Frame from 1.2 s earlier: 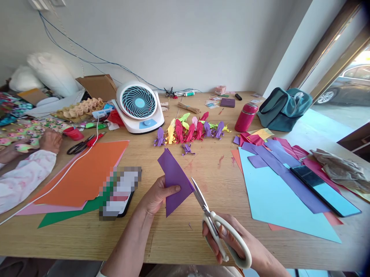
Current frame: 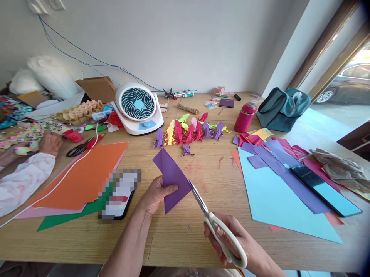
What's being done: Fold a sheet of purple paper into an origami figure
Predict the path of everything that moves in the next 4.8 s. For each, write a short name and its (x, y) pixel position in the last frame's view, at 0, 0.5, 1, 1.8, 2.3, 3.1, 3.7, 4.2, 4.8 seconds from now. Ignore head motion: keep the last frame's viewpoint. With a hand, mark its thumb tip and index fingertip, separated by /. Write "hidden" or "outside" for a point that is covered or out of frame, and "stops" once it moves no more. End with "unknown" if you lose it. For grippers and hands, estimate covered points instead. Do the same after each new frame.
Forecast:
purple paper folded into a triangle: (173, 185) (174, 186) (174, 186) (175, 187) (175, 187) (180, 186) (195, 204) (196, 206) (195, 202)
white-handled scissors: (213, 223) (210, 224) (210, 225) (208, 222) (214, 219) (256, 176) (259, 180) stops
purple paper offcut strip: hidden hidden hidden hidden hidden hidden (187, 173) (198, 170) (246, 147)
left hand: (181, 187)/(182, 180) (181, 190)/(182, 184) (181, 192)/(183, 186) (182, 193)/(183, 186) (182, 191)/(183, 184) (186, 188)/(188, 182) (199, 211)/(199, 206) (204, 214)/(204, 208) (201, 207)/(203, 198)
right hand: (213, 225)/(210, 240) (210, 226)/(203, 239) (210, 226)/(203, 240) (207, 225)/(202, 238) (214, 220)/(206, 233) (258, 182)/(259, 177) (187, 172)/(185, 168) (208, 152)/(205, 155) (257, 135)/(257, 135)

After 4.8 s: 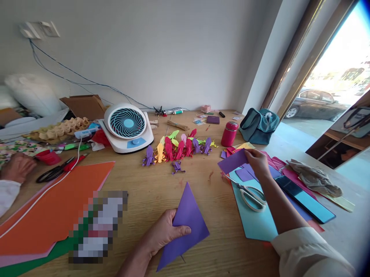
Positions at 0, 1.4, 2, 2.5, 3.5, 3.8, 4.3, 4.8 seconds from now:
purple paper folded into a triangle: (187, 225) (189, 192) (200, 185) (198, 183) (207, 189) (172, 175) (169, 186) (160, 186)
white-handled scissors: (247, 194) (247, 194) (247, 194) (247, 194) (247, 194) (247, 194) (247, 194) (240, 188)
purple paper offcut strip: (233, 162) (252, 168) stops
left hand: (193, 231)/(195, 220) (174, 179)/(180, 182) (178, 181)/(178, 187) (181, 184)/(180, 180) (196, 200)/(196, 203) (185, 187)/(182, 187) (191, 194)/(189, 199) (185, 187)/(184, 194)
right hand: (241, 150)/(241, 150) (197, 194)/(205, 200) (207, 184)/(212, 190) unknown

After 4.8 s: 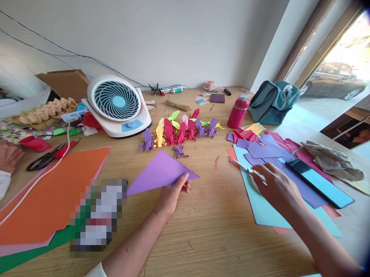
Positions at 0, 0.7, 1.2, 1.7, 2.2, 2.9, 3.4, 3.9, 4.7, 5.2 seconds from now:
white-handled scissors: (252, 174) (234, 171) (213, 181) stops
left hand: (189, 174)/(188, 181) (191, 173)/(190, 174) stops
right hand: (250, 174)/(248, 172) (237, 182)/(237, 179) (217, 187)/(217, 180) (216, 185)/(218, 179) stops

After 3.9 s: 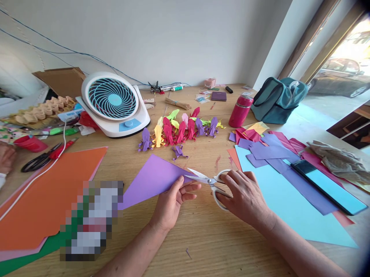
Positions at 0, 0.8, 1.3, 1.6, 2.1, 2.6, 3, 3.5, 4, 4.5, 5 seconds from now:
white-handled scissors: (213, 182) (213, 183) (213, 183) (212, 183) (212, 183) (211, 183) (212, 183) (212, 184) (215, 181) (244, 162) (260, 166)
left hand: (186, 176)/(190, 176) (185, 176)/(190, 175) (188, 176)/(190, 176) (193, 180)/(191, 177) stops
right hand: (217, 188)/(220, 183) (218, 188)/(220, 183) (218, 188)/(220, 184) (218, 188)/(220, 184) (218, 190)/(219, 184) (217, 190)/(218, 185) (217, 190)/(218, 185) (218, 188)/(220, 186) (220, 185)/(222, 185) (246, 170)/(247, 165) (260, 169)/(265, 167)

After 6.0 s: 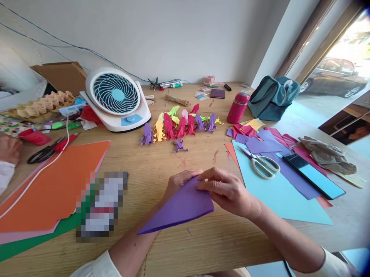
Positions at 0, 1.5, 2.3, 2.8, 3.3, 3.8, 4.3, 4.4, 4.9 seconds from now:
purple paper folded into a triangle: (185, 206) (192, 192) (191, 201) (193, 196) (189, 199) (188, 190) (190, 185) stops
left hand: (200, 184)/(203, 174) (189, 176)/(193, 172) (195, 180)/(200, 182) (198, 183)/(201, 184) (200, 197)/(199, 191) (191, 191)/(190, 192) (192, 193)/(192, 195) (191, 193)/(192, 196) (192, 194)/(198, 191)
right hand: (208, 187)/(195, 188) (204, 192)/(197, 187) (201, 206)/(195, 194) (201, 193)/(200, 197) (198, 192)/(196, 195) (200, 193)/(199, 193) (211, 187)/(208, 189) (213, 187)/(211, 190) (218, 186)/(216, 192)

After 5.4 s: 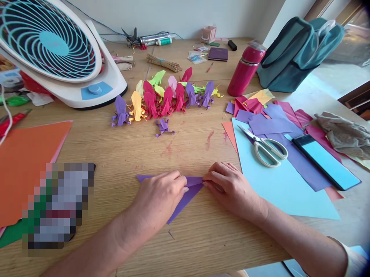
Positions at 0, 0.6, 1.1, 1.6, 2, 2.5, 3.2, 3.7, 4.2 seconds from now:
purple paper folded into a triangle: (182, 194) (181, 193) (179, 195) (179, 196) (184, 188) (183, 194) (191, 196) stops
left hand: (183, 188)/(182, 192) (179, 179)/(177, 188) (179, 179)/(176, 185) (184, 182)/(181, 184) (185, 185)/(183, 188) (191, 187)/(187, 188) (192, 183)/(193, 188) (194, 182)/(207, 176) (193, 181)/(212, 169)
right hand: (206, 181)/(205, 183) (204, 177)/(204, 181) (202, 177)/(205, 181) (201, 177)/(204, 180) (201, 180)/(203, 182) (204, 180)/(206, 182) (208, 171)/(206, 170) (208, 169)/(206, 169) (209, 167)/(206, 170)

